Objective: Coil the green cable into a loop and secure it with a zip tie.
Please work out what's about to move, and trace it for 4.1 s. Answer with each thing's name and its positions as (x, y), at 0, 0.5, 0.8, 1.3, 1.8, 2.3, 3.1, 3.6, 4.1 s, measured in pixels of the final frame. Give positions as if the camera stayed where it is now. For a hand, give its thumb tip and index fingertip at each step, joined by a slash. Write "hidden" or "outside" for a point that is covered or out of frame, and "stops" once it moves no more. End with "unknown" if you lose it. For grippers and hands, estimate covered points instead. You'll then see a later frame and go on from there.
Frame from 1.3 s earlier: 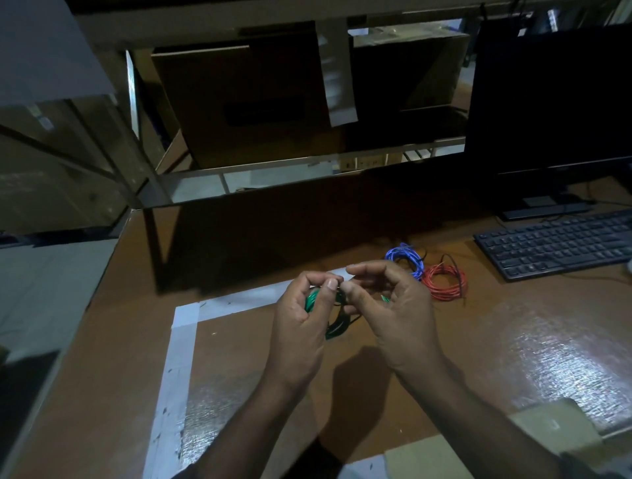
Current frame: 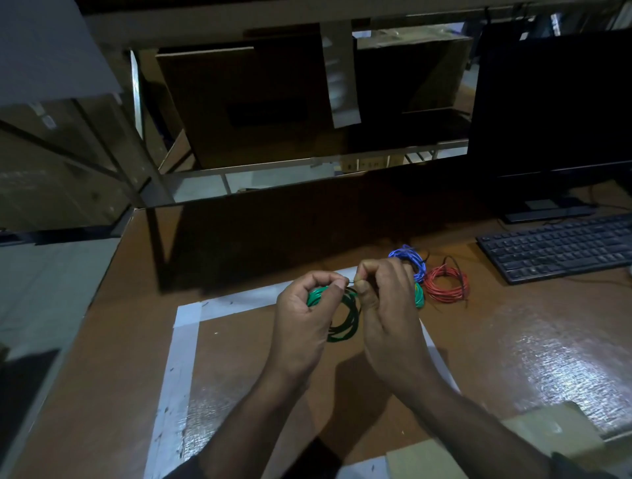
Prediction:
coiled green cable with zip tie: (333, 313) (331, 311) (330, 311) (318, 302) (326, 307) (378, 338) (435, 323) (447, 316) (457, 319)
left hand: (340, 279)/(346, 281) (331, 278)/(338, 278) (320, 278)/(329, 274) (310, 265)/(309, 264) (320, 274)/(319, 275) (362, 307)/(373, 306) (400, 317)/(398, 310) (418, 304)/(415, 302) (423, 309)/(420, 306)
right hand: (360, 274)/(356, 279) (366, 265)/(360, 270) (372, 260)/(364, 265) (367, 271)/(360, 276) (350, 300)/(371, 273) (387, 333)/(388, 330) (447, 317)/(450, 325) (460, 308)/(461, 310) (471, 311)/(470, 288)

